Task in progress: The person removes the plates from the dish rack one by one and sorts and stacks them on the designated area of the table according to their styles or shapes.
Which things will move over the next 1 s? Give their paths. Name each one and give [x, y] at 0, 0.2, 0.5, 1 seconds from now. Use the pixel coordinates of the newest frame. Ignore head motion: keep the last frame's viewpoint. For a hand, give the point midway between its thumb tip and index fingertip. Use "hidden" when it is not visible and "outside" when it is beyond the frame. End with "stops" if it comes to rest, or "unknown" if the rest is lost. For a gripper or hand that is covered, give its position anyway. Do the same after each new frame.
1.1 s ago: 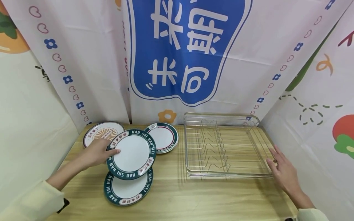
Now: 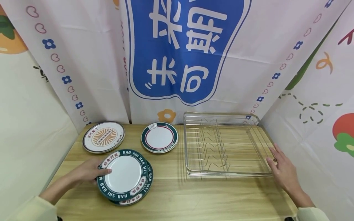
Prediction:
left hand: [107, 168] [105, 172] [103, 176] [103, 179]

